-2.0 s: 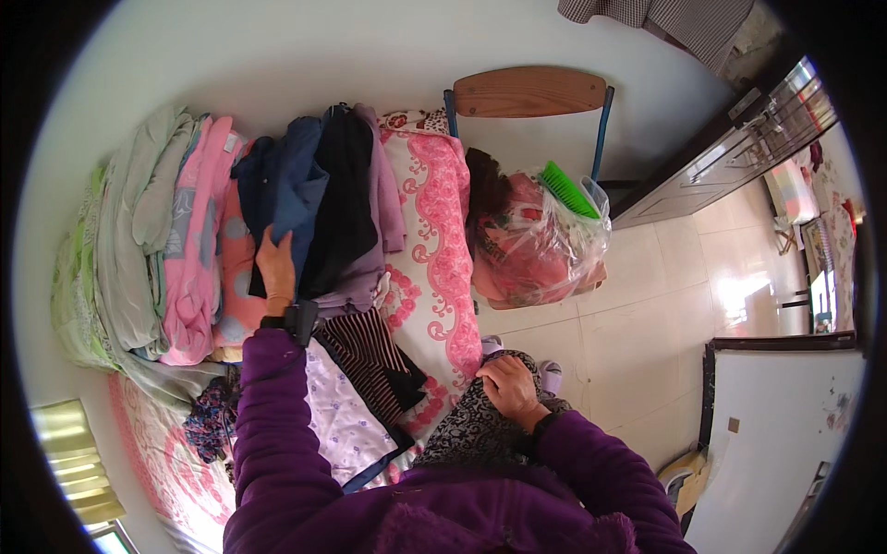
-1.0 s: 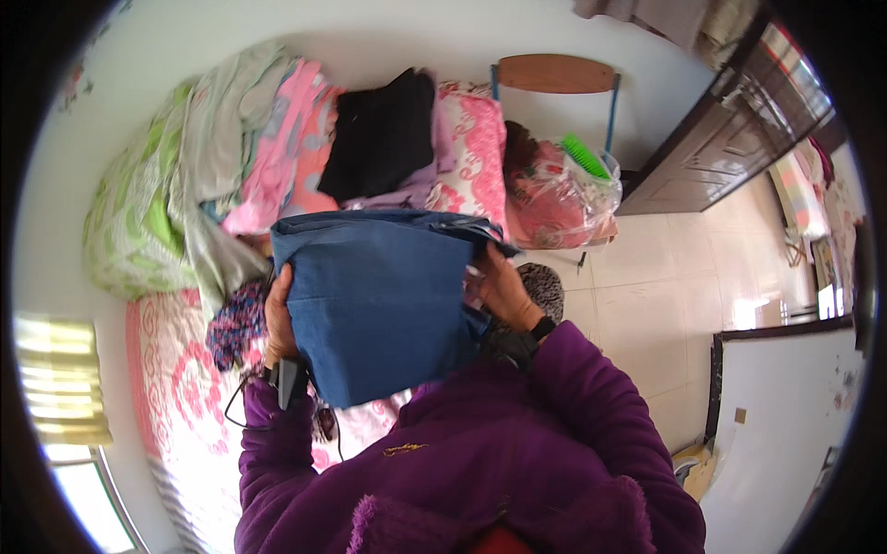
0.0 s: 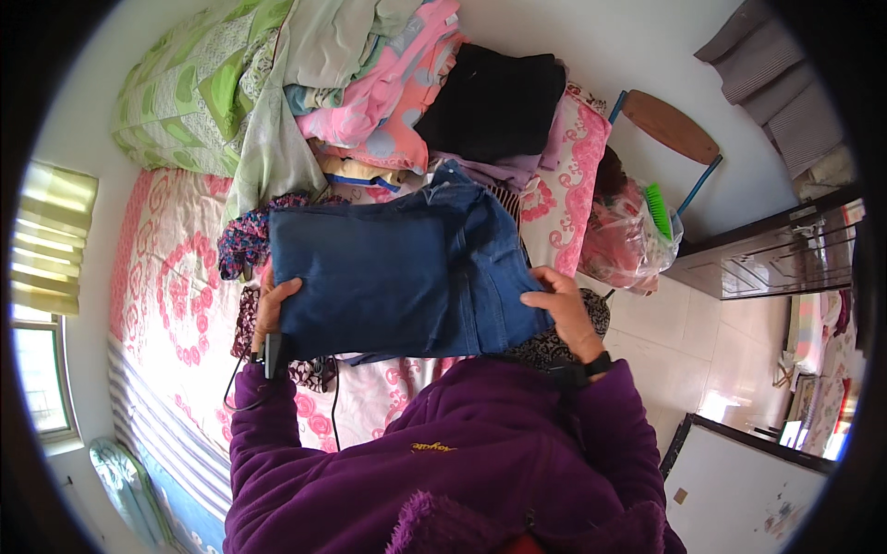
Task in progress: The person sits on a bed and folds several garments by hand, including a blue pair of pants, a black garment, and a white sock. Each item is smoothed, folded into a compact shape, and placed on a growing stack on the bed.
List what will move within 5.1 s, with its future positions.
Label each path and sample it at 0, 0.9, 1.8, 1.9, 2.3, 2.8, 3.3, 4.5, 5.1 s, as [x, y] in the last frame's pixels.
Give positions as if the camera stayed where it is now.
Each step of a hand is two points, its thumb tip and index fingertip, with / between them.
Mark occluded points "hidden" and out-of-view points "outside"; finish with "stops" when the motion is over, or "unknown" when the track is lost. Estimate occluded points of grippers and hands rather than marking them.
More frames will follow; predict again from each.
blue denim pants: [405, 277] [417, 285] [418, 285] [418, 286] [412, 284] [418, 288] [405, 303] [414, 290] [415, 289]
left hand: [298, 283]/[294, 254] [415, 246]/[426, 215] [425, 179]/[420, 171] [429, 178]/[423, 168] [410, 170]/[409, 166] [435, 181]/[424, 175] [452, 218]/[443, 208] [416, 222]/[419, 228] [409, 231]/[408, 225]
right hand: [525, 298]/[521, 277] [473, 244]/[477, 232] [450, 272]/[461, 272] [450, 270]/[461, 272] [458, 267]/[464, 244] [457, 256]/[445, 233] [432, 286]/[423, 274] [481, 226]/[475, 224] [468, 228]/[459, 212]

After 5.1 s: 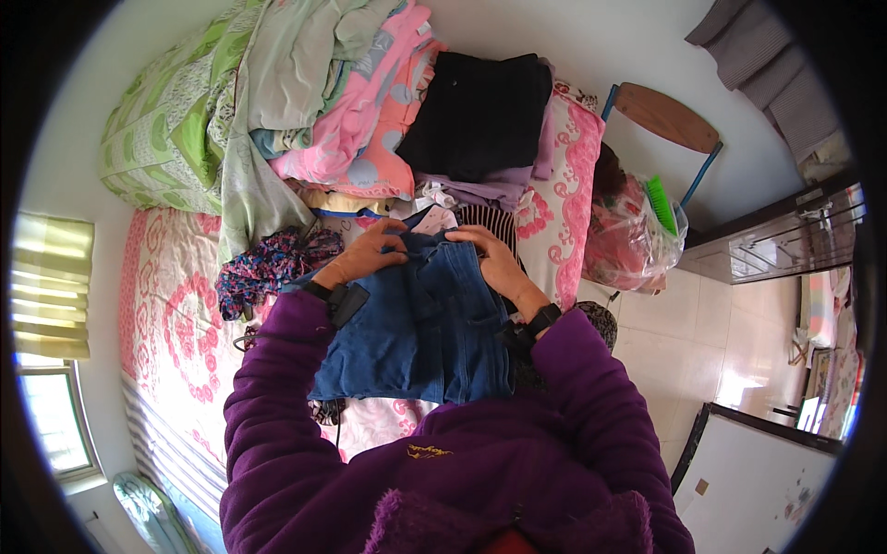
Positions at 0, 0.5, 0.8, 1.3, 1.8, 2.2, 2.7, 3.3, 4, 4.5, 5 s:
blue denim pants: [413, 321] [416, 324] [417, 325] [419, 324] [424, 325] [412, 326] [411, 325] [410, 323] [407, 313] [395, 317] [396, 319]
left hand: [402, 261]/[400, 255] [404, 265]/[403, 258] [412, 247]/[416, 236] [419, 233]/[420, 228] [550, 272]/[557, 268] [394, 250]/[401, 237] [389, 259]/[403, 242] [379, 254]/[376, 254] [358, 244]/[354, 244] [372, 295]/[378, 270] [397, 293]/[395, 261]
right hand: [462, 254]/[451, 238] [453, 256]/[450, 240] [458, 258]/[454, 245] [455, 263]/[449, 233] [470, 266]/[472, 237] [472, 267]/[474, 252] [496, 248]/[491, 242] [468, 246]/[482, 235] [455, 244]/[462, 229] [460, 314]/[455, 273] [436, 291]/[429, 250]

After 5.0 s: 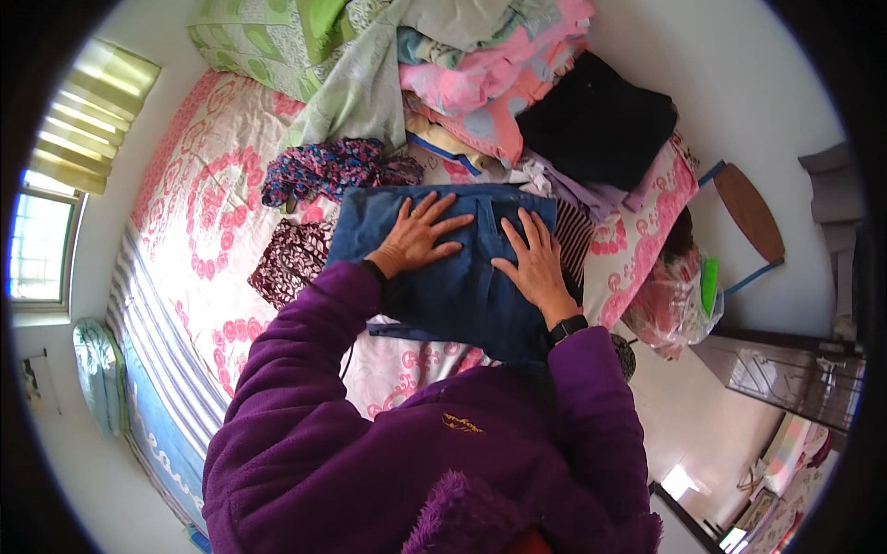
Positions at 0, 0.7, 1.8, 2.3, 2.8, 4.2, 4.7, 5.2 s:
blue denim pants: [446, 273] [449, 264] [460, 287] [451, 265] [449, 277] [477, 266] [539, 299] [539, 299]
black garment: [599, 120] [599, 120] [599, 120] [599, 120] [599, 120] [599, 120] [599, 120] [577, 116]
left hand: [457, 248]/[469, 218] [454, 302]/[454, 284] [342, 207]/[332, 200] [516, 313]/[530, 294] [399, 221]/[402, 193] [394, 212]/[394, 188] [592, 188]/[617, 152] [544, 126]/[543, 117]
right hand: [497, 264]/[508, 222] [510, 338]/[523, 304] [509, 344]/[518, 316] [524, 341]/[533, 317] [497, 291]/[499, 256] [519, 332]/[530, 295] [573, 349]/[583, 333] [577, 349]/[581, 341]

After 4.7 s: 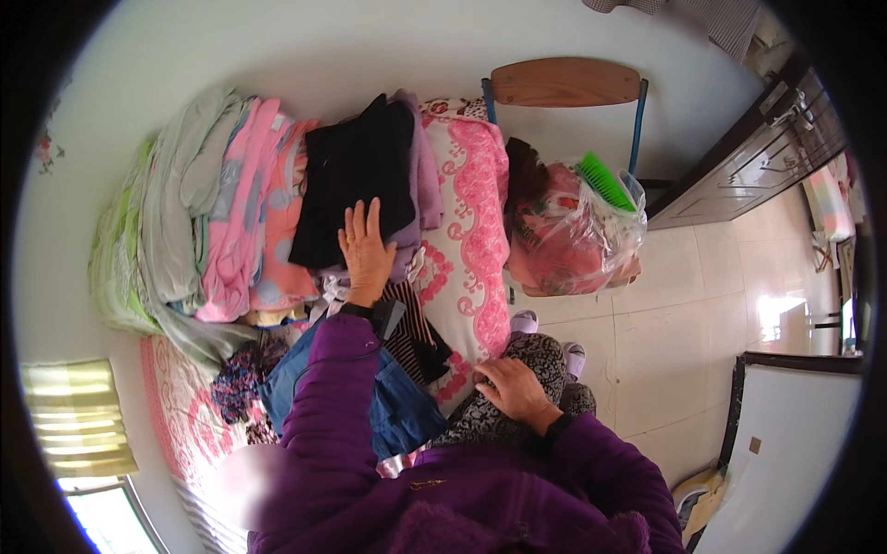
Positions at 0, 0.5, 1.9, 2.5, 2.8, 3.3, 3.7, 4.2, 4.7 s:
black garment: [355, 177] [352, 185] [346, 183] [274, 197] [247, 305] [293, 413] [285, 426] [294, 435] [341, 390]
left hand: [391, 245]/[374, 201] [329, 227]/[329, 216] [380, 163]/[361, 140] [213, 184]/[229, 182] [159, 312]/[179, 283] [226, 406]/[237, 387] [236, 421]/[244, 402] [244, 423]/[254, 409] [295, 352]/[295, 335]
right hand: [482, 388]/[481, 367] [486, 385]/[482, 376] [494, 379]/[487, 375] [489, 374]/[487, 369] [465, 298]/[442, 294] [392, 410]/[372, 375] [372, 442]/[349, 401] [376, 450]/[355, 415] [430, 421]/[427, 404]

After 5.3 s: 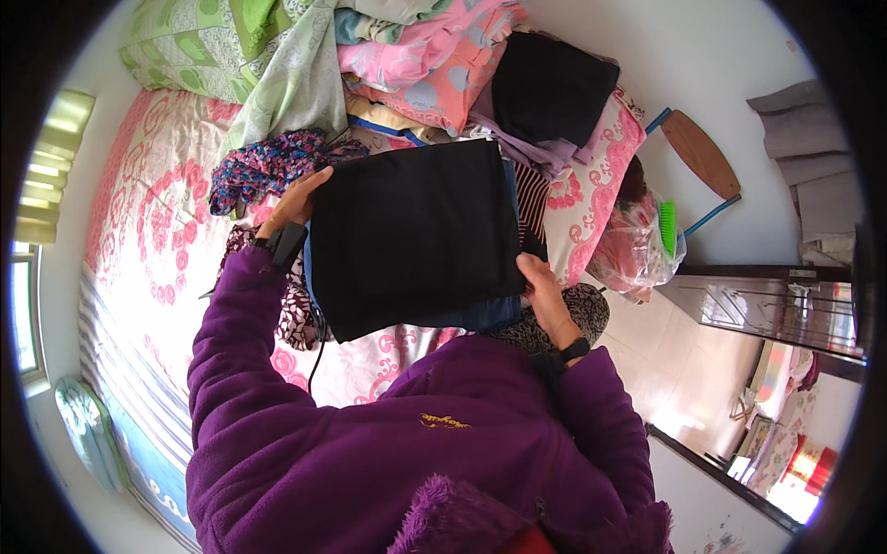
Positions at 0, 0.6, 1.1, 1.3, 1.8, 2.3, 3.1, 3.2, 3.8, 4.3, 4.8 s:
black garment: [413, 235] [415, 239] [415, 238] [410, 237] [423, 236] [446, 228] [429, 274] [425, 278] [280, 390] [298, 390] [298, 390]
left hand: [327, 168]/[339, 175] [349, 213]/[351, 193] [338, 241]/[338, 227] [360, 243]/[358, 222] [395, 265]/[370, 220] [463, 306]/[478, 278] [405, 288]/[414, 265] [398, 293]/[407, 268] [255, 387]/[256, 377] [270, 249]/[269, 226] [475, 137]/[477, 118]
right hand: [520, 259]/[510, 255] [493, 273]/[499, 243] [485, 272]/[488, 236] [477, 273]/[484, 233] [485, 261]/[485, 240] [486, 269]/[487, 245] [470, 320]/[462, 276] [467, 324]/[458, 280] [442, 353]/[423, 325] [527, 291]/[527, 271] [555, 291]/[560, 279]

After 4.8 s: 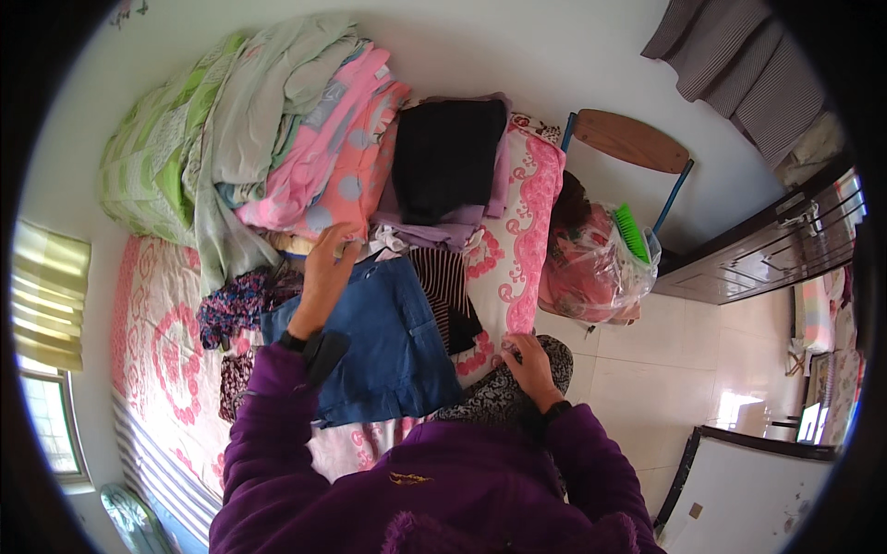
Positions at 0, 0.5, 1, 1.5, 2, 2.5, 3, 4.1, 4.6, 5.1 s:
black garment: [448, 157] [448, 157] [429, 145] [421, 145] [432, 273] [353, 366] [349, 351] [341, 355] [326, 364] [318, 367]
left hand: [359, 247]/[358, 228] [470, 209]/[472, 162] [388, 153]/[394, 156] [370, 139]/[380, 127] unknown
right hand: [508, 353]/[509, 340] [523, 354]/[521, 349] [522, 353]/[521, 347] [520, 348]/[518, 343] [527, 309]/[520, 286] [464, 343]/[442, 329] [435, 334]/[437, 321] [406, 372]/[411, 353] [401, 364]/[394, 354] [371, 341]/[369, 330]

